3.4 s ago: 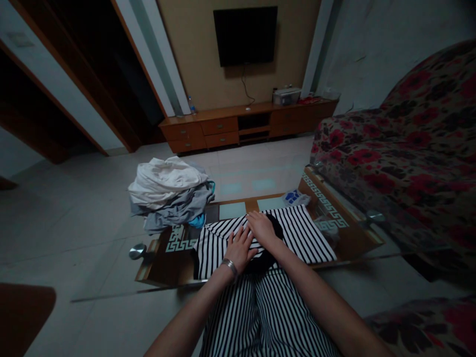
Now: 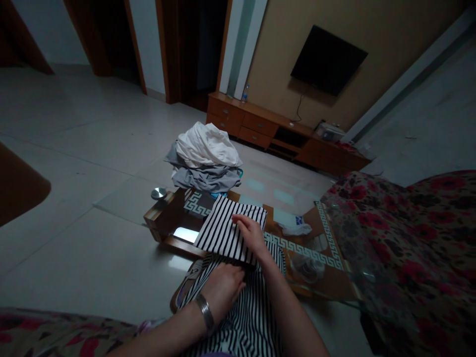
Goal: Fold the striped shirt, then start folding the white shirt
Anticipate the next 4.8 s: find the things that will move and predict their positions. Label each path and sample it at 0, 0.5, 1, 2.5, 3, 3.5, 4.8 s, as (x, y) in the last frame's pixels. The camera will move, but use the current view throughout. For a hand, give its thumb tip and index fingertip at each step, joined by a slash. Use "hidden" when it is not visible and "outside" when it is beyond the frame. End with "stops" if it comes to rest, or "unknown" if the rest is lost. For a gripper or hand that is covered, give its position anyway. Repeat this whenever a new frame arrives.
black and white striped shirt: (231, 229) (236, 228) (238, 229) (285, 250) (386, 266) (409, 267) (396, 275)
left hand: (244, 281)/(245, 276) (257, 281)/(266, 259) (250, 224)/(253, 215) (231, 225)/(228, 217) (237, 221)/(235, 217) (238, 222)/(235, 220) (235, 214)/(239, 213)
right hand: (237, 222)/(231, 217) (250, 213)/(245, 211) (258, 219)/(255, 212) (296, 255)/(295, 252) (385, 285)/(383, 292) (378, 271)/(382, 268) unknown

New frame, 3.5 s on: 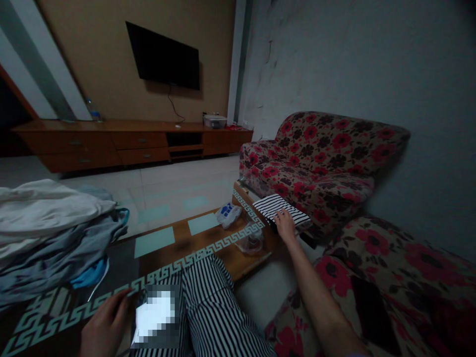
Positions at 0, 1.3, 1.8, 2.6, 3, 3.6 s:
black and white striped shirt: (280, 208) (289, 223) stops
white shirt: (45, 216) (45, 216) (111, 245) (198, 283) (197, 287) (182, 296)
left hand: (127, 302)/(130, 295) (112, 299)/(123, 286) unknown

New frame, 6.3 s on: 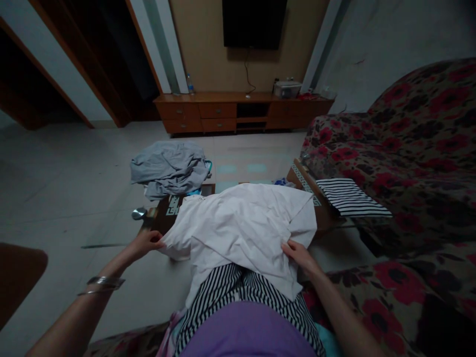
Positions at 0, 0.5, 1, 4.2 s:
white shirt: (245, 230) (247, 232) (255, 230) (253, 206)
left hand: (166, 244)/(162, 244) (149, 242)/(147, 243) (135, 189)/(130, 193) unknown
right hand: (281, 246)/(279, 246) (320, 242)/(317, 241) (329, 229)/(328, 229) (356, 194)/(352, 188)

